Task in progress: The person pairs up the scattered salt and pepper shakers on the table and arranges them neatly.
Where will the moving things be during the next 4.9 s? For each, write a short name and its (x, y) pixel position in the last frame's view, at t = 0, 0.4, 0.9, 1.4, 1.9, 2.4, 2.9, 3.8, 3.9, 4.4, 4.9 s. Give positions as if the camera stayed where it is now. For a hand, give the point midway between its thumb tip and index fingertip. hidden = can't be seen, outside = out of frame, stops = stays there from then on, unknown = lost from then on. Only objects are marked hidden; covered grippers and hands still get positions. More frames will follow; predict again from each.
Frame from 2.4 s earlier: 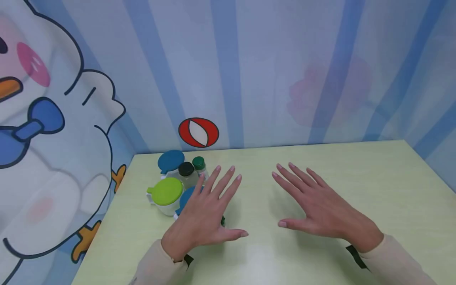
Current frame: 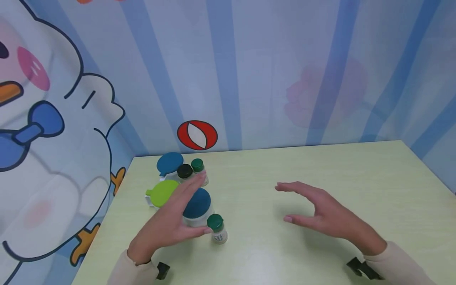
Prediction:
white seasoning jar with blue lid: (197, 207) (197, 207) (197, 207) (197, 207) (197, 207) (204, 203) stops
left hand: (210, 198) (200, 194) (197, 192) (195, 192) (197, 194) (200, 196) (203, 197) stops
right hand: (276, 197) (272, 199) (263, 197) (248, 198) (236, 202) (229, 205) (221, 208) (215, 216) (216, 217) stops

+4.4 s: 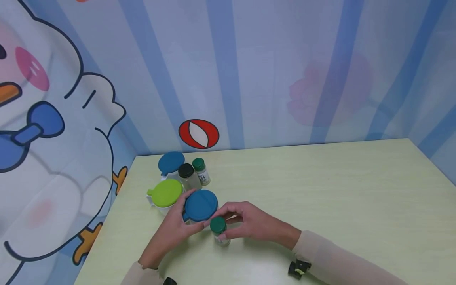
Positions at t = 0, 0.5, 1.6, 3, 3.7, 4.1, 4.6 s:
white seasoning jar with blue lid: (202, 209) (202, 210) (205, 211) (226, 206) (242, 203) (252, 201) (268, 200)
small shaker with green cap: (220, 230) (223, 231) (233, 226) (276, 208) (293, 204) (302, 202) (318, 198)
left hand: (204, 199) (204, 199) (206, 201) (226, 195) (240, 193) (250, 191) (265, 190)
right hand: (216, 220) (218, 220) (228, 215) (270, 199) (287, 195) (295, 193) (308, 189)

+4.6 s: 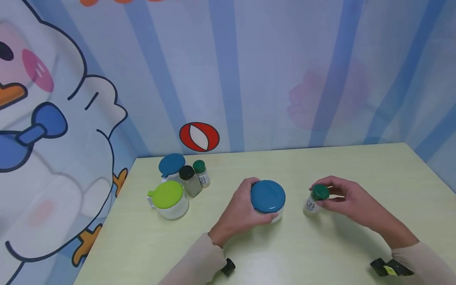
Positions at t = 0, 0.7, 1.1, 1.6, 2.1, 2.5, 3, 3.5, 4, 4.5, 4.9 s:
white seasoning jar with blue lid: (268, 201) (288, 200) (297, 200) (306, 198) (314, 197) (322, 198) (330, 196) (333, 197) (332, 198) stops
small shaker with green cap: (316, 199) (341, 198) (348, 196) (350, 197) (353, 196) (357, 197) (362, 197) stops
left hand: (265, 192) (284, 193) (291, 192) (299, 190) (307, 189) (313, 189) (321, 188) stops
right hand: (307, 191) (329, 189) (337, 187) (339, 186) (342, 185) (345, 186) (350, 187) stops

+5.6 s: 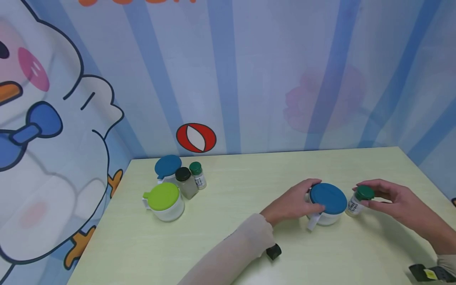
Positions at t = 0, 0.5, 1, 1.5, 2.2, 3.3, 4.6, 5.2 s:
white seasoning jar with blue lid: (327, 203) (328, 203) (329, 203) (329, 203) (330, 203) (334, 203) (336, 200) (338, 199)
left hand: (316, 189) (317, 191) (317, 190) (319, 189) (318, 191) (322, 192) (324, 190) (326, 188)

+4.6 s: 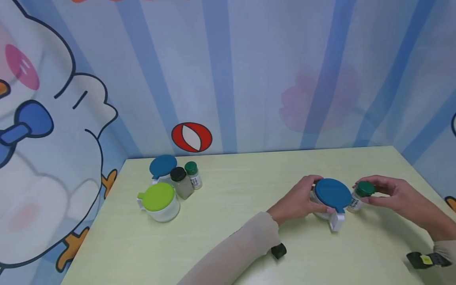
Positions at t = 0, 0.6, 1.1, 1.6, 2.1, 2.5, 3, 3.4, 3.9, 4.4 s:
left hand: (320, 189) (321, 188) (322, 188) (321, 188) (322, 188) (322, 187) (312, 185) (300, 183) (284, 181) (270, 180)
right hand: (349, 185) (348, 183) (348, 183) (348, 183) (348, 183) (348, 182) (345, 173) (330, 169) (307, 169) (289, 171)

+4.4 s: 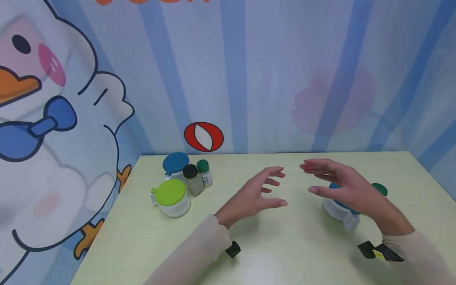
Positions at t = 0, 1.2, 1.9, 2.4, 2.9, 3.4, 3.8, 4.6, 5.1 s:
left hand: (281, 181) (250, 181) (232, 183) (219, 185) (206, 184) (193, 184) (181, 183) (173, 186) (174, 189)
right hand: (300, 173) (268, 173) (258, 173) (249, 173) (240, 173) (234, 174) (228, 174) (216, 169) (209, 166)

